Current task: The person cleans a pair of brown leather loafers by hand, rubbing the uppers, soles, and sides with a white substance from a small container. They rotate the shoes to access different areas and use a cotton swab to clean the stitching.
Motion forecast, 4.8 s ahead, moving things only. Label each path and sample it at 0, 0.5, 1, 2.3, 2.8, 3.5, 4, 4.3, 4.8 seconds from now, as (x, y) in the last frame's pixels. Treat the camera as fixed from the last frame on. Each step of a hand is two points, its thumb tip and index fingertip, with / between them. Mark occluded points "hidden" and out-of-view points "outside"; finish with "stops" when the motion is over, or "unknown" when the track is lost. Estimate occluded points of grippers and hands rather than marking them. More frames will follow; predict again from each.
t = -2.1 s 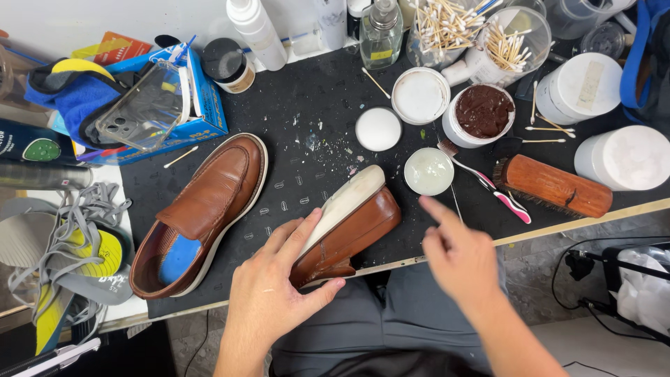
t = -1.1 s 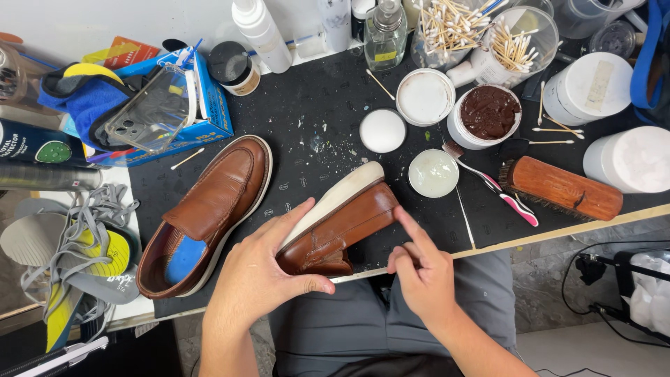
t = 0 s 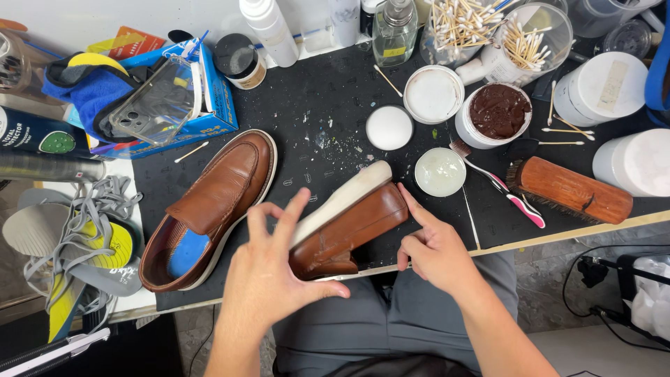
brown leather loafer with white sole: (337, 225) (320, 226) (317, 228) (314, 234) (312, 231) (316, 230) (311, 232) (312, 236) (310, 242)
left hand: (345, 300)/(301, 192) (325, 249)/(272, 174) (414, 266)/(376, 196) (392, 331)/(365, 206) (384, 331)/(367, 208) (388, 329)/(374, 203) (382, 327)/(371, 202) (385, 323)/(376, 205) (375, 337)/(376, 214)
right hand: (407, 244)/(402, 187) (418, 257)/(405, 195) (442, 202)/(439, 159) (397, 280)/(396, 207) (395, 263)/(384, 189) (398, 250)/(381, 181) (386, 259)/(393, 180) (381, 268)/(401, 188) (390, 257)/(386, 187)

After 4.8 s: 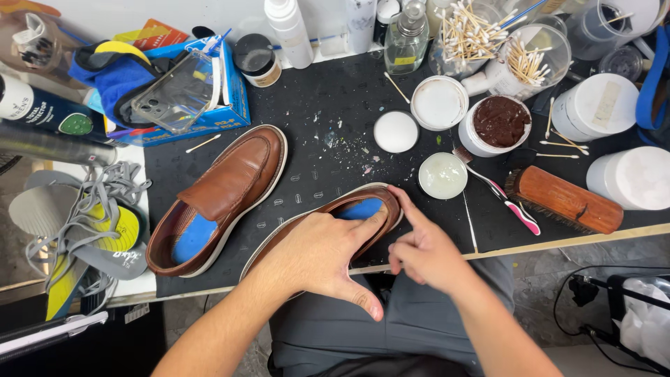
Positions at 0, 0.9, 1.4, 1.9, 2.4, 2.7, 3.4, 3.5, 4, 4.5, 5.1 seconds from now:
brown leather loafer with white sole: (317, 230) (349, 249) (315, 248) (325, 225) (326, 218) (328, 213) (325, 213) (321, 215) (320, 215) (329, 214) (323, 216)
left hand: (376, 323)/(381, 208) (275, 157)/(309, 147) (194, 302)/(238, 244) (282, 247)/(272, 202) (280, 246)/(278, 187) (275, 242)/(276, 183) (261, 252)/(276, 183) (264, 254)/(277, 185) (259, 252)/(282, 182) (260, 245)/(288, 180) (256, 245)/(288, 180)
right hand: (392, 252)/(391, 185) (469, 283)/(470, 208) (457, 231)/(466, 157) (454, 203)/(456, 176) (441, 199)/(441, 175) (368, 254)/(359, 220) (339, 264)/(333, 228) (350, 249)/(344, 215) (340, 270)/(332, 235) (436, 201)/(431, 182) (345, 260)/(331, 231)

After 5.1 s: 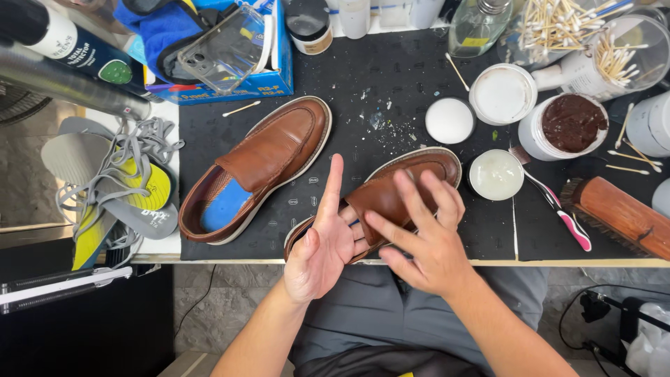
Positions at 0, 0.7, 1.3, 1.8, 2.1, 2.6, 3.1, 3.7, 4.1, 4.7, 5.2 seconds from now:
brown leather loafer with white sole: (377, 206) (375, 223) (388, 222) (385, 220) (384, 223) (384, 225) (382, 225) (387, 215) (396, 203) (397, 204) (382, 217)
left hand: (310, 233)/(334, 160) (336, 347)/(333, 217) (341, 331)/(328, 211) (365, 356)/(334, 221) (363, 360)/(340, 224) (350, 356)/(340, 222) (349, 360)/(341, 221) (321, 323)/(341, 196) (309, 212)/(350, 151) (313, 180)/(350, 150) (249, 239)/(254, 164)
right hand: (382, 252)/(372, 220) (385, 290)/(370, 243) (498, 205)/(495, 179) (414, 258)/(399, 227) (410, 259)/(391, 227) (406, 270)/(387, 234) (413, 271)/(396, 235) (404, 281)/(391, 248) (408, 241)/(414, 197) (426, 211)/(422, 170) (519, 268)/(502, 227)

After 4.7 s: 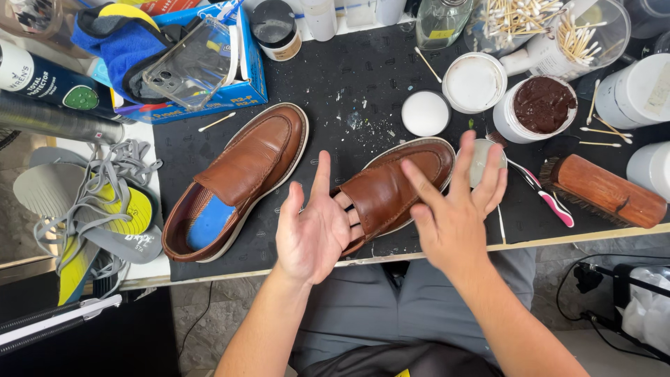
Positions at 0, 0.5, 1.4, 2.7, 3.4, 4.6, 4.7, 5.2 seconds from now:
brown leather loafer with white sole: (375, 199) (361, 213) (333, 227) (378, 259) (370, 262) (386, 264) stops
left hand: (290, 183)/(328, 153) (228, 246)/(231, 173) (283, 281)/(199, 244) (385, 332)/(267, 290) (385, 328)/(259, 287) (398, 336)/(279, 298) (395, 335)/(278, 298) (400, 337)/(298, 310)
right hand: (405, 204)/(399, 166) (500, 251)/(481, 213) (493, 260)/(499, 195) (358, 368)/(324, 335) (368, 372)/(334, 350) (389, 372)/(374, 314) outside/(379, 320) (406, 376)/(401, 328)

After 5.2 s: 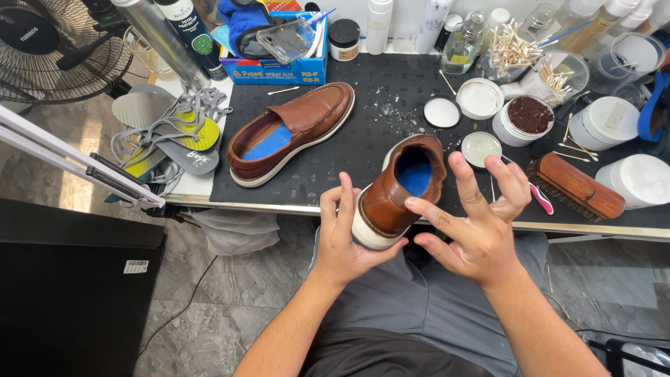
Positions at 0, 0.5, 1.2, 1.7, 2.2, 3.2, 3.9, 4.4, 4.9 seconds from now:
brown leather loafer with white sole: (401, 188) (404, 184) (412, 196) (411, 198) (419, 203) (396, 198) (390, 202) (383, 200) (365, 199)
left hand: (405, 245)/(342, 174) (388, 241)/(374, 194) (383, 244)/(398, 232) (381, 251)/(398, 246) (394, 271)/(408, 256) (371, 259)/(362, 232) (368, 264)/(351, 233) (368, 267)/(336, 222) (351, 261)/(310, 210)
right hand: (412, 236)/(412, 196) (416, 269)/(416, 238) (423, 247)/(412, 212) (432, 257)/(415, 229) (434, 282)/(411, 250) (444, 225)/(410, 202) (429, 167)/(410, 148) (428, 152)/(410, 135) (412, 181)/(418, 150)

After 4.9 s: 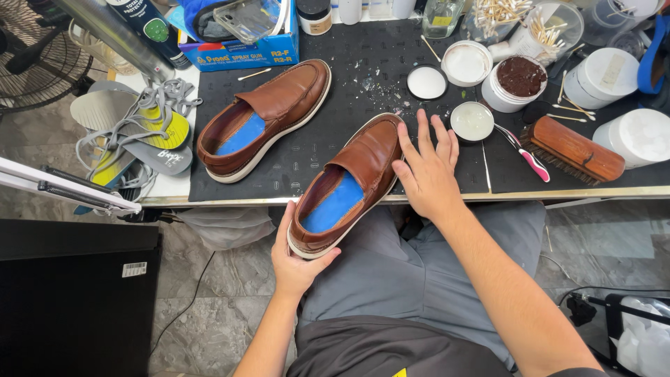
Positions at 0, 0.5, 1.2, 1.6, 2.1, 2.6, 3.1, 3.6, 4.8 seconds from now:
left hand: (339, 251)/(292, 202) (313, 240)/(250, 178) (299, 234)/(250, 165) (299, 234)/(250, 165) (300, 234)/(253, 164) (300, 232)/(250, 163) (300, 233)/(251, 163) (302, 233)/(251, 163) (301, 235)/(260, 195)
right hand: (396, 162)/(401, 127) (470, 149)/(469, 127) (432, 184)/(421, 159) (422, 176)/(416, 143) (410, 179)/(419, 146) (406, 212)/(407, 181) (486, 173)/(441, 152) (391, 215)/(405, 176) (412, 190)/(415, 152)

